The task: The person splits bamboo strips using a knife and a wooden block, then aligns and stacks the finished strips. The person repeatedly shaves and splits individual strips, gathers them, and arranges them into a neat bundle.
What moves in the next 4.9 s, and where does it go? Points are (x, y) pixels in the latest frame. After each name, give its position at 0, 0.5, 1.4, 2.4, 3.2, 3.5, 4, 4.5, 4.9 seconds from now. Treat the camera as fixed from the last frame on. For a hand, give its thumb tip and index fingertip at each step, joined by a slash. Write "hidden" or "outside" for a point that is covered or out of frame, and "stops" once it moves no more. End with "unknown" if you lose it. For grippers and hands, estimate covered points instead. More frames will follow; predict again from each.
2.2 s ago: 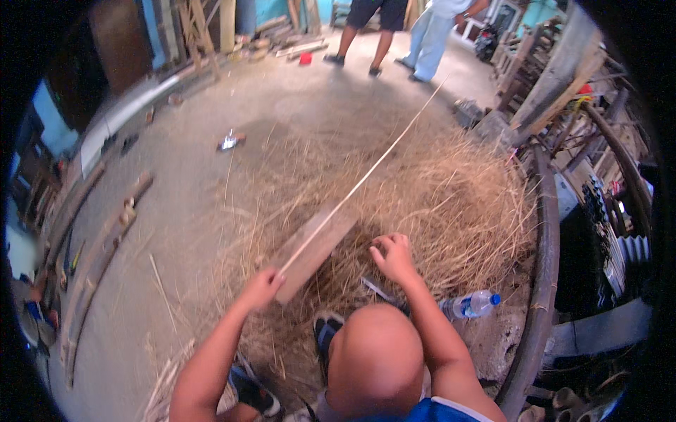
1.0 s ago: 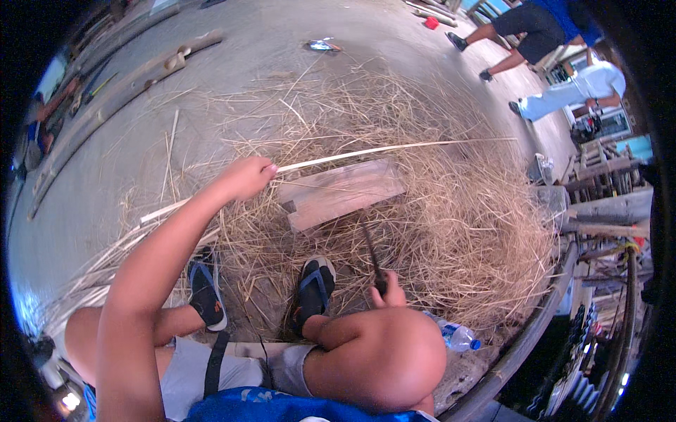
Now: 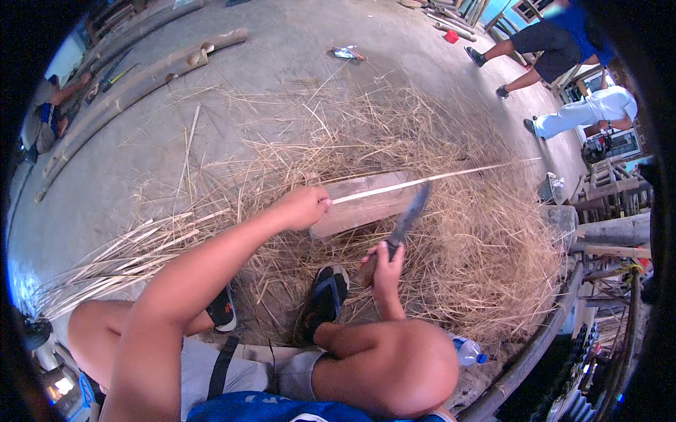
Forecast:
long thin bamboo strip: (375, 191) (406, 190) stops
knife with black handle: (407, 222) (350, 221) (334, 212) (291, 250) (298, 239) (355, 203) (345, 202) (306, 228) (290, 228)
left hand: (330, 203)/(324, 207) (268, 235)/(257, 232) (401, 199)/(397, 195) (396, 199)/(396, 199) (400, 197)/(396, 196) (393, 199)/(394, 199) (403, 197)/(394, 197) (404, 197)/(394, 197) (407, 196)/(395, 191)
right hand: (379, 242)/(382, 241) (335, 256)/(338, 249) (328, 259)/(334, 245) (305, 291)/(309, 270) (302, 287)/(304, 269) (326, 262)/(335, 249) (319, 264)/(326, 250) (310, 272)/(315, 255) (309, 277)/(312, 255)

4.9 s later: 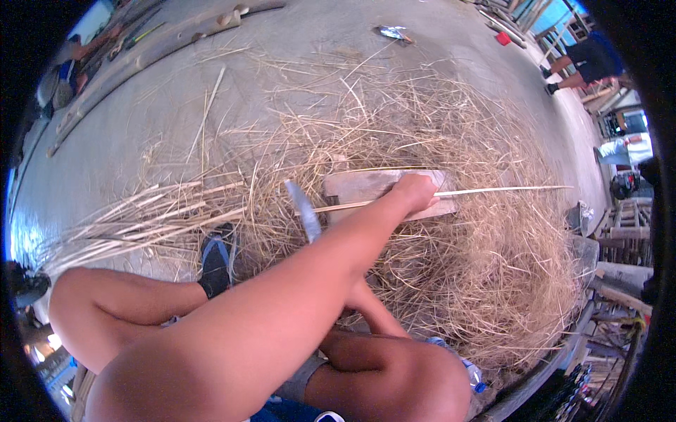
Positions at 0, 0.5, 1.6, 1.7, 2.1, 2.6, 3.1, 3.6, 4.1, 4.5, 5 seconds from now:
long thin bamboo strip: (437, 194) (443, 196) (433, 199) (433, 199) (428, 200) (432, 198) (448, 203) (437, 203) stops
knife with black handle: (306, 215) (496, 229) (417, 216) (433, 220) (449, 224) (380, 217) (433, 216) (346, 221) (325, 227) (375, 217) (357, 215)
left hand: (441, 199)/(428, 191) (326, 183)/(305, 185) (296, 212)/(293, 224) (295, 217)/(288, 221) (283, 215)/(274, 217) (284, 217)/(274, 222) (302, 209)/(292, 215) (297, 215)/(288, 213) (295, 216)/(283, 220) (279, 215)/(265, 219) (279, 217)/(266, 215)
right hand: (320, 273)/(327, 249) (443, 229)/(451, 225) (410, 242)/(419, 250) (413, 240)/(421, 248) (422, 239)/(430, 248) (394, 249)/(406, 254) (418, 241)/(425, 251) (360, 257)/(372, 255) (347, 256)/(359, 255) (365, 252)/(378, 255) (363, 256)/(374, 255)

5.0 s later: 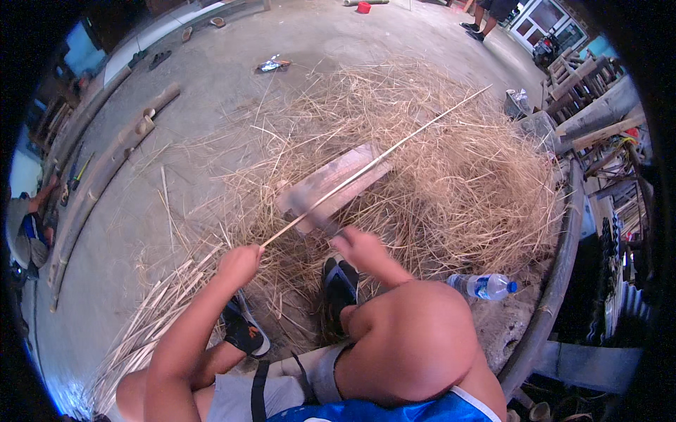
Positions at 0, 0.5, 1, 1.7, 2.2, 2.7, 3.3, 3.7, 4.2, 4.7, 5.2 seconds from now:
long thin bamboo strip: (367, 168) (368, 167) (352, 177) (355, 181) (353, 178) (347, 179) (343, 188) (348, 177) (344, 185) stops
knife with black handle: (318, 217) (293, 243) (340, 201) (399, 178) (378, 182) (319, 219) (378, 184) (332, 201) (343, 196) (373, 189) (319, 215)
left hand: (261, 252)/(252, 257) (261, 252)/(252, 264) (225, 278)/(218, 292) (237, 268)/(233, 276) (232, 270)/(226, 286) (208, 278)/(203, 294) (226, 263)/(218, 271) (242, 259)/(236, 268) (237, 264)/(230, 272) (241, 263)/(235, 273) (239, 267)/(230, 279)
right hand: (340, 245)/(351, 240) (335, 245)/(346, 239) (360, 223)/(371, 219) (386, 201)/(395, 203) (374, 206)/(385, 208) (349, 234)/(358, 228) (377, 208)/(389, 209) (332, 236)/(344, 232) (352, 221)/(362, 221) (374, 208)/(386, 210) (340, 240)/(354, 236)

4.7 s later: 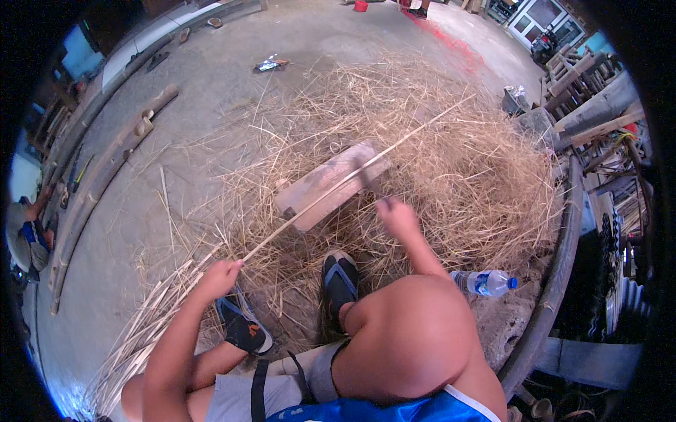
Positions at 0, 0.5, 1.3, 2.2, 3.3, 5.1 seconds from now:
long thin bamboo strip: (349, 177) (346, 180) (338, 191) (334, 192) (335, 192) (325, 194)
knife with black handle: (372, 187) (318, 214) (369, 187) (368, 186) (311, 224) (341, 197)
right hand: (374, 205)/(385, 208) (339, 238)/(353, 234) (373, 211)/(384, 213) (368, 210)/(379, 211) (342, 234)/(354, 232) (351, 224)/(361, 221)

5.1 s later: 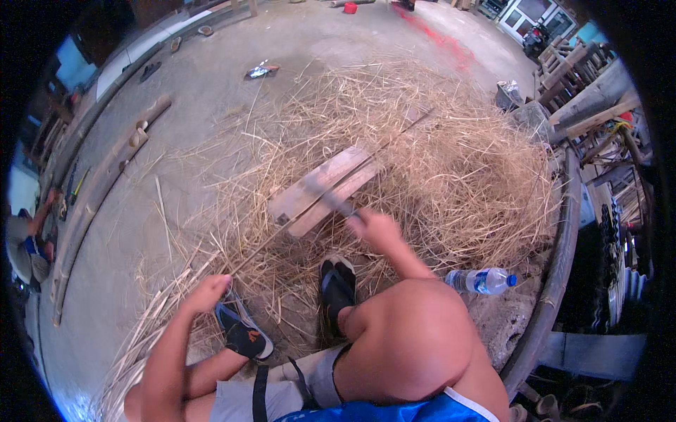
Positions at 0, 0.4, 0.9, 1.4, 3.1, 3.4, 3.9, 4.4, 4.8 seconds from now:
long thin bamboo strip: (319, 198) (322, 197) (322, 201) (312, 210) (309, 210) (307, 213) (303, 216) (290, 223) (287, 226)
knife with black handle: (335, 200) (310, 222) (311, 219) (380, 180) (290, 243) (354, 189) (313, 218) (369, 191) (323, 217)
left hand: (229, 276)/(223, 288) (244, 263)/(236, 269) (251, 267)/(244, 275) (220, 280)/(216, 293) (247, 260)/(241, 263) (241, 265)/(234, 274) (232, 272)/(225, 285) (211, 285)/(207, 298) (230, 278)/(223, 286)
right hand: (346, 228)/(356, 224) (329, 240)/(337, 234) (333, 241)/(344, 235) (383, 199)/(395, 201) (329, 243)/(340, 237) (357, 216)/(369, 216) (337, 241)/(347, 237) (363, 219)/(372, 218) (340, 238)/(352, 235)

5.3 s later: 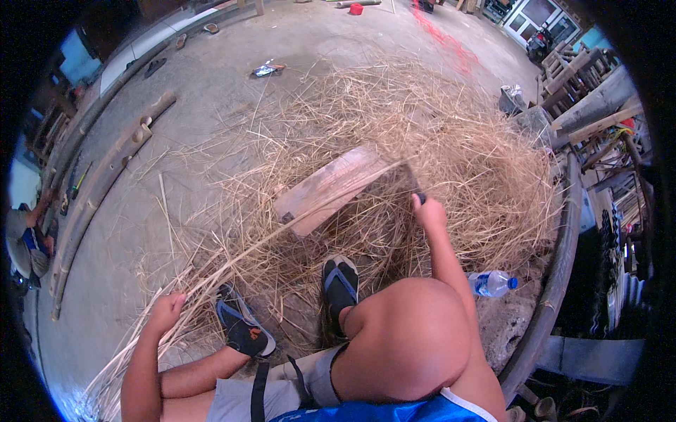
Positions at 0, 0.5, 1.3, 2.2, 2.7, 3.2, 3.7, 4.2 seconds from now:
long thin bamboo strip: (277, 232) (286, 227) (284, 233) (271, 244) (273, 243) (262, 251) (251, 254) (266, 250)
knife with black handle: (415, 184) (323, 215) (295, 244) (352, 199) (343, 211) (353, 204) (377, 197) (317, 228)
left hand: (185, 296)/(181, 304) (247, 263)/(237, 269) (250, 260)/(243, 268) (232, 278)/(225, 285) (243, 266)/(235, 271) (229, 280)/(220, 295) (208, 287)/(203, 306) (255, 261)/(244, 266)
right hand: (406, 196)/(418, 202) (337, 241)/(350, 239) (330, 247)/(340, 241) (359, 223)/(369, 223) (359, 236)/(368, 232) (362, 230)/(372, 230) (374, 223)/(384, 227) (340, 248)/(351, 243)

